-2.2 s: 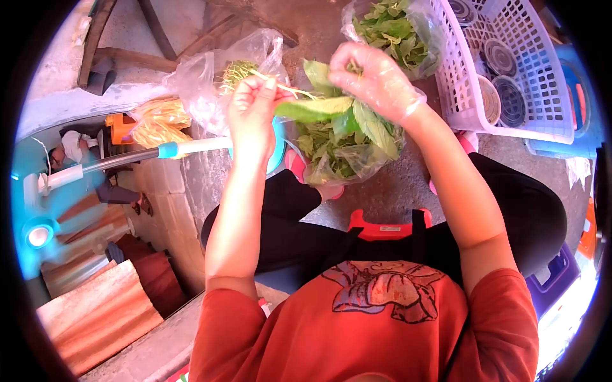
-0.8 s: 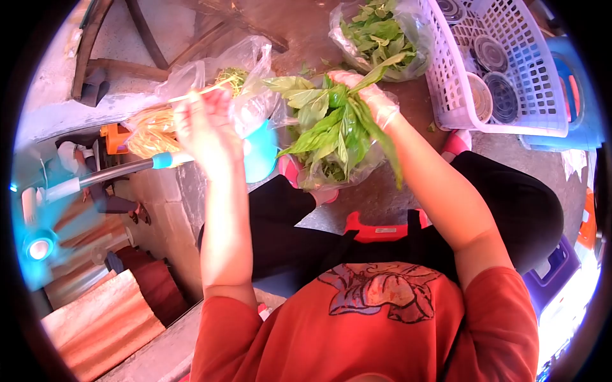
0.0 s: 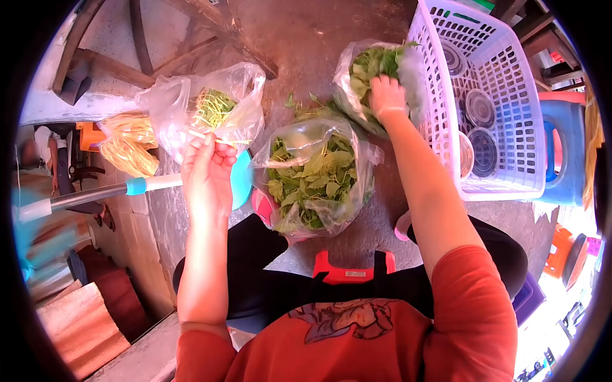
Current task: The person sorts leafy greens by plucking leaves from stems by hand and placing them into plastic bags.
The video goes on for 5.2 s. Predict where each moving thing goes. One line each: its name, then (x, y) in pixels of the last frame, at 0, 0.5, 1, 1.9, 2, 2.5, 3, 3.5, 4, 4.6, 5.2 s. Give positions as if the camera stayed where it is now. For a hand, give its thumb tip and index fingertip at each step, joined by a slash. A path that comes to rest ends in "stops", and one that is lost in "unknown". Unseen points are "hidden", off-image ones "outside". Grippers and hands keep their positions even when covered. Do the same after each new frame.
handful of plucked green leaves: (381, 69) (376, 80) hidden hidden hidden hidden hidden hidden hidden hidden hidden
leafy green stem: hidden hidden hidden (325, 211) (325, 216) (314, 195) (286, 195) (273, 188) (257, 184) (263, 180) hidden
handful of plucked green leaves: hidden hidden hidden hidden hidden hidden (328, 196) (307, 211) (298, 193) (291, 214) (362, 168)
left hand: (207, 137)/(211, 142) (207, 136)/(208, 139) (233, 111)/(230, 108) (326, 216)/(324, 211) (323, 219)/(320, 212) (299, 194)/(304, 190) (254, 189)/(262, 188) (244, 184)/(251, 186) (229, 187)/(235, 186) (237, 186)/(243, 188) (213, 124)/(217, 122)
right hand: (377, 94)/(378, 84) (376, 90)/(379, 72) (382, 62)/(380, 55) (313, 185)/(318, 183) (313, 188)/(321, 199) (323, 199)/(324, 202) (312, 159)/(308, 166) (289, 188)/(292, 183) (303, 164)/(294, 162) (285, 184)/(279, 182) (346, 135)/(337, 133)

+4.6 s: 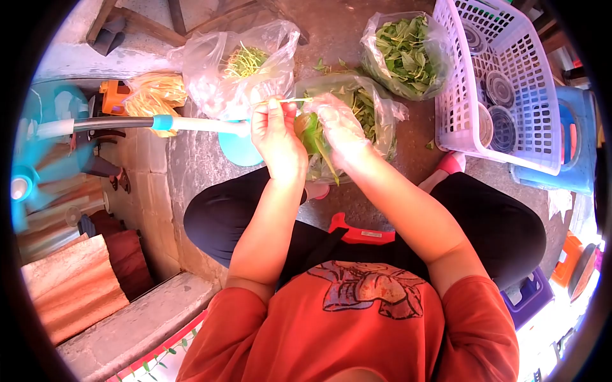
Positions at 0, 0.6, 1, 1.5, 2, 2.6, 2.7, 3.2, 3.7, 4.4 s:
handful of plucked green leaves: (318, 138) (386, 102) (383, 142) (367, 126) (349, 137) (377, 91) (403, 79) (392, 93) (362, 112) (340, 115)
leafy green stem: hidden hidden hidden (339, 102) (326, 102) (311, 88) (328, 100) hidden hidden hidden
leafy green stem: hidden hidden hidden hidden hidden hidden hidden hidden (309, 118) (301, 106)
left hand: (269, 101)/(275, 104) (250, 60)/(254, 61) (352, 110)/(351, 104) (338, 107)/(338, 105) (332, 98)/(328, 107) (310, 83)/(313, 81) (331, 95)/(338, 90) (356, 110)/(351, 108) (302, 93)/(311, 91) (295, 81)/(298, 84)
right hand: (315, 107)/(309, 107) (373, 69)/(365, 69) (370, 119)/(373, 119) (350, 102)/(348, 101) (340, 111)/(341, 105) (387, 68)/(381, 64) (419, 53)/(412, 53) (399, 59)/(392, 58) (350, 80)/(347, 79) (334, 79)/(330, 80)

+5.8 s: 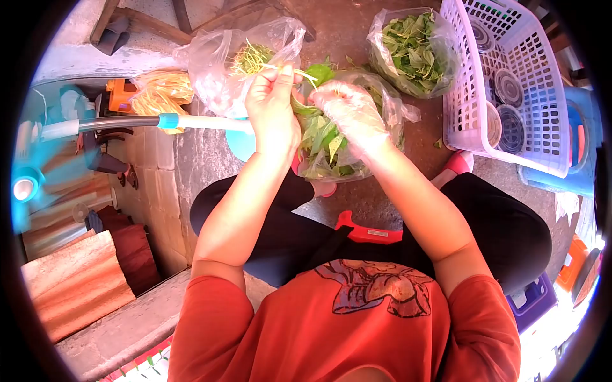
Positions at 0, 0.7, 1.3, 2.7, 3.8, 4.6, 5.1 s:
handful of plucked green leaves: (327, 134) (418, 47) hidden hidden hidden hidden hidden
leafy green stem: (304, 76) (270, 72) (250, 62) hidden hidden hidden hidden
left hand: (285, 67)/(287, 72) (243, 70)/(250, 68) (234, 72)/(238, 71) (344, 143)/(342, 137) (310, 122)/(307, 118) (334, 133)/(336, 136) (336, 135)/(334, 141)
right hand: (317, 97)/(315, 97) (439, 33)/(438, 36) (420, 13)/(419, 8) (369, 122)/(367, 116) (385, 107)/(384, 102) (348, 124)/(349, 123) (359, 132)/(357, 132)

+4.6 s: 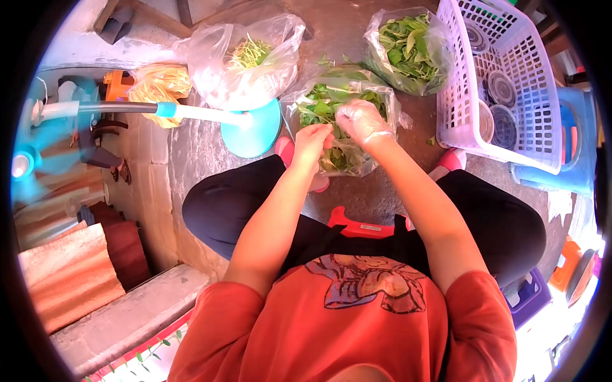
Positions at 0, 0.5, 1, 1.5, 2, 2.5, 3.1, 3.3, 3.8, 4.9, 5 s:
leafy green stem: hidden (332, 128) (325, 106) (327, 117) (327, 109) (317, 94) (318, 104) (316, 102) (313, 99) hidden hidden
handful of plucked green leaves: hidden hidden hidden hidden hidden hidden (336, 126) (339, 127) (350, 95) (376, 105) (362, 120)
left hand: (329, 126)/(331, 128) (330, 129)/(329, 134) (313, 112)/(315, 111) (311, 110)/(308, 103) (310, 111)/(309, 107) (318, 103)/(319, 101) (311, 106)/(314, 101) (307, 103)/(311, 99) (306, 101)/(312, 91) (323, 113)/(322, 115) (330, 114)/(329, 115)
right hand: (343, 117)/(345, 116) (354, 126)/(352, 125) (345, 97)/(341, 92) (329, 103)/(317, 96) (343, 72)/(339, 70) (328, 102)/(326, 101) (324, 103)/(320, 98) (326, 108)/(323, 108) (364, 73)/(364, 75) (356, 89)/(356, 97) (338, 108)/(340, 108)

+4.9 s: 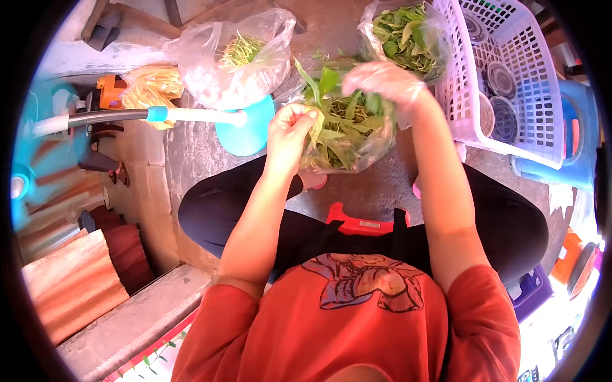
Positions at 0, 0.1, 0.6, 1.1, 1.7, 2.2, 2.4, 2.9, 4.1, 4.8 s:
handful of plucked green leaves: (371, 101) (358, 117) (360, 116) (343, 129) (344, 119) (328, 125) (332, 109) (336, 122) stops
leafy green stem: (318, 100) (325, 98) (324, 95) (314, 99) (311, 90) (306, 93) (300, 93) (312, 111) hidden hidden
leafy green stem: hidden hidden hidden hidden hidden hidden hidden hidden (328, 95) (305, 98)
left hand: (316, 112)/(315, 113) (323, 112)/(322, 114) (315, 117)/(319, 123) (303, 92)/(306, 93) (286, 89)/(286, 86) (293, 93)/(294, 91) (293, 90)/(292, 89) (308, 94)/(312, 110) (326, 96)/(325, 97) (288, 85)/(289, 88)
right hand: (349, 86)/(350, 93) (332, 105)/(335, 105) (348, 95)/(339, 92) (332, 101)/(331, 99) (347, 81)/(346, 82) (319, 94)/(323, 99) (343, 82)/(346, 82) (322, 92)/(321, 88) (332, 82)/(332, 84) (319, 93)/(318, 91)

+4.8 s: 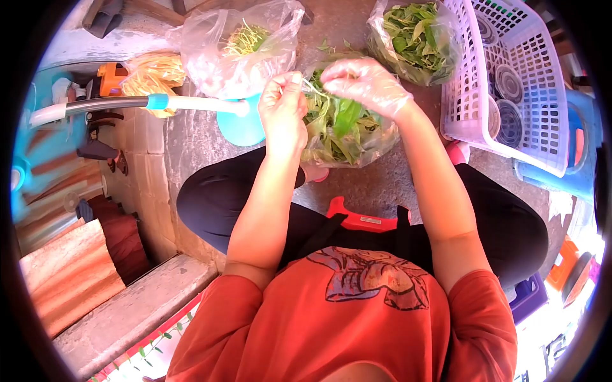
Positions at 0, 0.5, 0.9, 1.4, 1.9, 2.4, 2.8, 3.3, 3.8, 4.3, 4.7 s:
handful of plucked green leaves: (345, 113) (328, 113) (374, 72) (437, 39) (400, 19) (417, 33) hidden hidden hidden hidden hidden
leafy green stem: (314, 90) (301, 83) (239, 70) (248, 22) hidden hidden hidden hidden hidden hidden hidden
leafy green stem: hidden hidden hidden hidden hidden hidden hidden hidden (329, 91) (336, 94) (310, 102)
left hand: (296, 75)/(297, 78) (280, 78)/(280, 80) (227, 63)/(231, 64) (256, 20)/(246, 12) (380, 50)/(384, 51) (392, 65)/(399, 57) (369, 153)/(366, 140) (356, 148)/(356, 143) (323, 106)/(322, 106) (328, 100)/(331, 99) (316, 105)/(312, 97)
right hand: (328, 85)/(327, 83) (322, 83)/(319, 84) (387, 52)/(383, 50) (461, 30)/(452, 27) (412, 22)/(413, 23) (421, 24)/(416, 19) (415, 2)/outside (362, 127)/(362, 121) (359, 87)/(349, 71) (346, 79)/(347, 79) (361, 126)/(370, 123)

